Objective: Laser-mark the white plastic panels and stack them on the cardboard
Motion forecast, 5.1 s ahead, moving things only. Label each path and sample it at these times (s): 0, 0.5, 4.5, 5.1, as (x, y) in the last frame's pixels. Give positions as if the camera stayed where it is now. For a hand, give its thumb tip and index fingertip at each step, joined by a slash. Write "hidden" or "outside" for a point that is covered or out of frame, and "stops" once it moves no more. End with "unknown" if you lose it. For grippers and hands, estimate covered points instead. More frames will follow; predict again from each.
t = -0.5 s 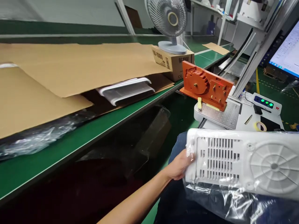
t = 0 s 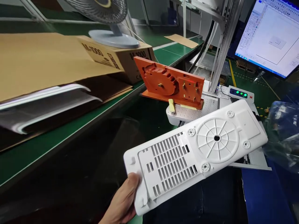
white plastic panel: (229, 125) (227, 98) (179, 115) (175, 86)
clear plastic bag: hidden hidden (225, 165) (214, 129)

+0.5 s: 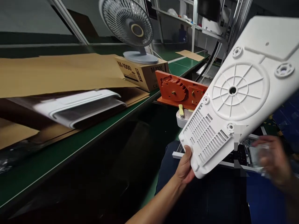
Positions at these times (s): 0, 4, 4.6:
white plastic panel: (229, 103) (189, 117) (185, 93)
clear plastic bag: hidden (227, 153) (218, 130)
left hand: (187, 144)/(203, 134) (135, 114)/(108, 113) (153, 85)/(140, 75)

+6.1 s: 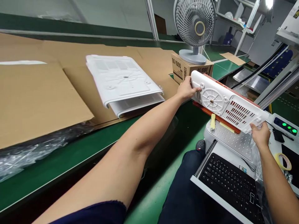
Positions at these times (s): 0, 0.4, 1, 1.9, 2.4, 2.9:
clear plastic bag: (259, 174) (298, 201) outside outside outside outside
right hand: (251, 124)/(256, 121) (287, 147)/(288, 143) unknown

